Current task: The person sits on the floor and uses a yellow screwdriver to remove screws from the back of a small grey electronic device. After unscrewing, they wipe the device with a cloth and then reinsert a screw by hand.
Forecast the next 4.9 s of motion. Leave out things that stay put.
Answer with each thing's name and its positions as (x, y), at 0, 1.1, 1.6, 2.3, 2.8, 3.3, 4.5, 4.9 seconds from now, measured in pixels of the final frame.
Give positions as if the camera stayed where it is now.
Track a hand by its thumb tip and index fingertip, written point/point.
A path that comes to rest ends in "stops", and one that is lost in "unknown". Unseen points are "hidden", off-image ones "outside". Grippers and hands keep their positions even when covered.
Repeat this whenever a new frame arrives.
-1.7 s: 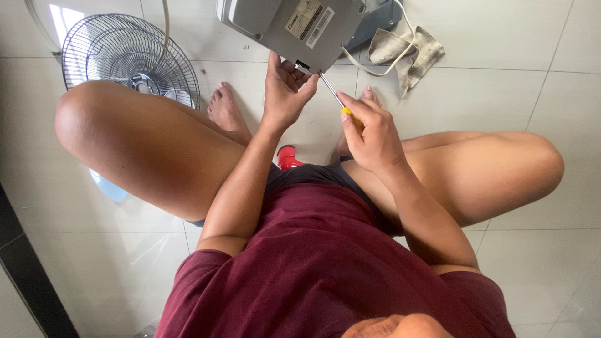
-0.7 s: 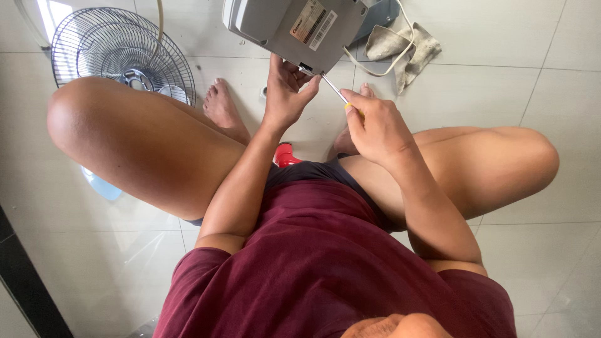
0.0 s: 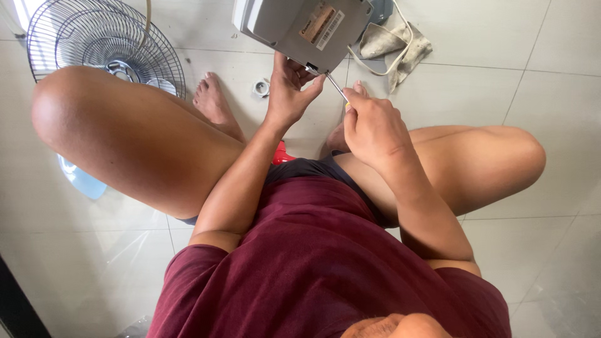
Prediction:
yellow-handled screwdriver: (348, 104) (346, 96) (353, 92) (345, 99) (340, 103) (340, 98) (349, 97) (340, 101)
right hand: (350, 107)/(345, 93) (351, 107)/(344, 83) (358, 111)/(349, 84) (340, 100)/(343, 87) (338, 110)/(346, 89) (351, 109)/(344, 90) (348, 105)/(350, 88) (354, 104)/(351, 88)

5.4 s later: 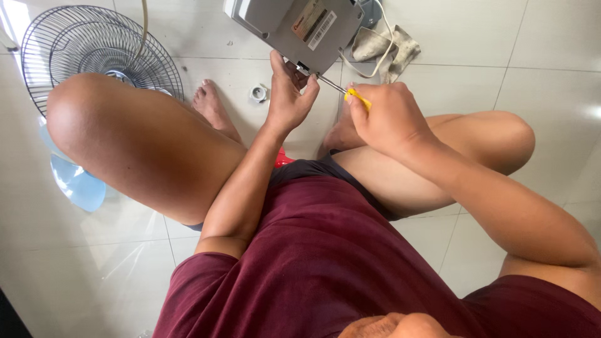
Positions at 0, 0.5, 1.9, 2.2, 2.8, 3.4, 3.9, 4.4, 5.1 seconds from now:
left hand: (314, 76)/(296, 54) (316, 75)/(297, 54) (317, 75)/(288, 39) (318, 76)/(290, 40) (316, 77)/(287, 38) (319, 79)/(292, 43) stops
right hand: (351, 99)/(349, 95) (361, 104)/(354, 83) (356, 114)/(343, 88) (354, 114)/(341, 87) (356, 115)/(344, 82) (344, 101)/(349, 92) (355, 105)/(346, 86) (357, 98)/(350, 82) (356, 96)/(357, 85)

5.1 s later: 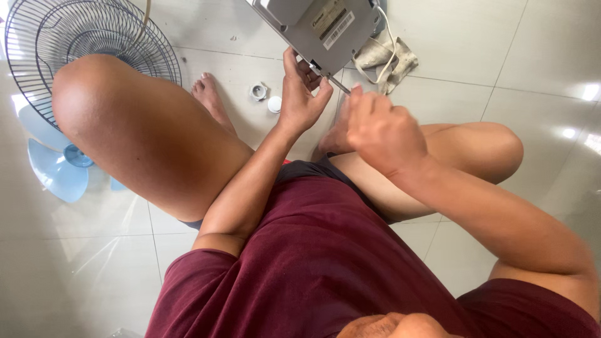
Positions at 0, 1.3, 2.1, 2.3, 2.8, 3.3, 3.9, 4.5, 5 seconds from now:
right hand: (365, 99)/(367, 89) (360, 99)/(360, 98) (366, 106)/(362, 88) (364, 104)/(359, 93) (369, 108)/(363, 83) (359, 106)/(354, 88) (358, 105)/(351, 85) (367, 105)/(354, 77) (357, 97)/(347, 86)

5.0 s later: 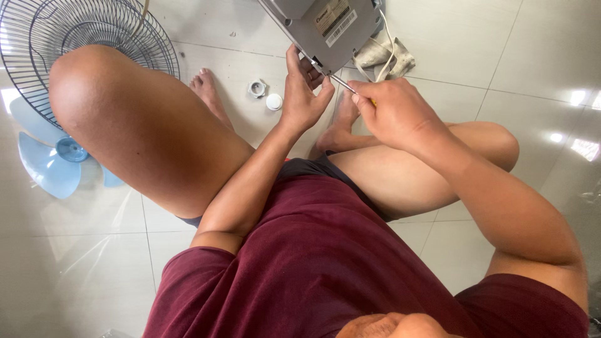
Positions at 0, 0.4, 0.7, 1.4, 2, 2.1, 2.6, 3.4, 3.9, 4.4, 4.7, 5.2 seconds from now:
yellow-handled screwdriver: (364, 98) (363, 99) (364, 93) (358, 95) (362, 91) (361, 94) (356, 97) (360, 90) (363, 92) (351, 95) (358, 92) (357, 90)
right hand: (356, 96)/(347, 86) (361, 110)/(358, 83) (368, 105)/(367, 82) (368, 104)/(360, 87) (363, 95)/(365, 94) (363, 97)/(367, 89) (371, 107)/(367, 91) (368, 105)/(367, 93) (361, 92)/(369, 93) (365, 98)/(361, 87) (358, 94)/(362, 85) (368, 105)/(365, 92)

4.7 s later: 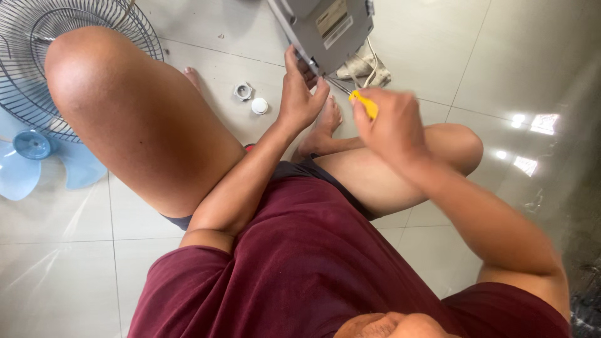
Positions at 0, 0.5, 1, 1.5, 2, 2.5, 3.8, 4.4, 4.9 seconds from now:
grey fan base with label: (329, 18) (320, 16) (325, 17) (325, 16) outside outside outside outside outside
yellow-handled screwdriver: (355, 96) (356, 93) (359, 96) (356, 97) (347, 110) (309, 98) (299, 81) (298, 95) (300, 77)
left hand: (323, 79)/(296, 42) (321, 77)/(297, 42) (321, 77)/(297, 41) (321, 77)/(296, 39) (316, 62)/(288, 18) (301, 25)/outside outside (294, 3)/outside outside
right hand: (355, 98)/(359, 89) (365, 107)/(363, 95) (361, 97)/(360, 98) (357, 104)/(359, 88) (350, 115)/(345, 95) (307, 97)/(307, 96) (271, 78)/(268, 75) (293, 94)/(293, 94) (298, 75)/(298, 75)

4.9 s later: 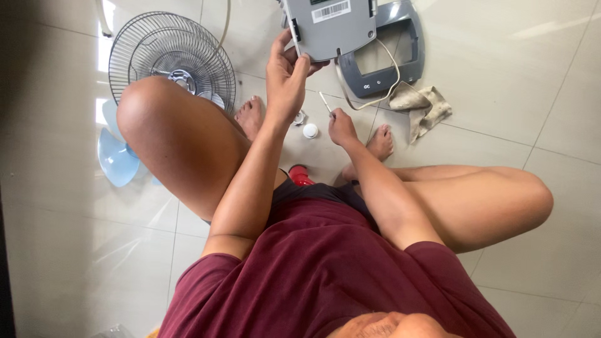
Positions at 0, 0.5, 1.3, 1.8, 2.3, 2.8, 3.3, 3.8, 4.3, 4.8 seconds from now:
grey fan base with label: (331, 9) outside (341, 27) (338, 42) (336, 36) (332, 36) (324, 34) (308, 35) stops
yellow-handled screwdriver: (332, 114) (334, 141) (390, 98) (397, 109) (398, 128) (422, 116) (383, 73) (366, 84) (385, 114) (378, 114)
left hand: (304, 55)/(296, 28) (312, 62)/(304, 35) (333, 70)/(318, 56) (335, 73)/(319, 66) (332, 64)/(312, 51) (326, 63)/(309, 52) (312, 65)/(293, 51) (331, 79)/(339, 69) (337, 76)/(344, 66) (343, 79)/(343, 67)
right hand: (330, 112)/(330, 112) (331, 142)/(326, 139) (388, 86)/(380, 88) (397, 98)/(390, 107) (385, 121)/(377, 112) (399, 109)/(410, 98) (365, 62)/(364, 58) (353, 83)/(357, 65) (375, 120)/(379, 94) (371, 116)/(369, 94)

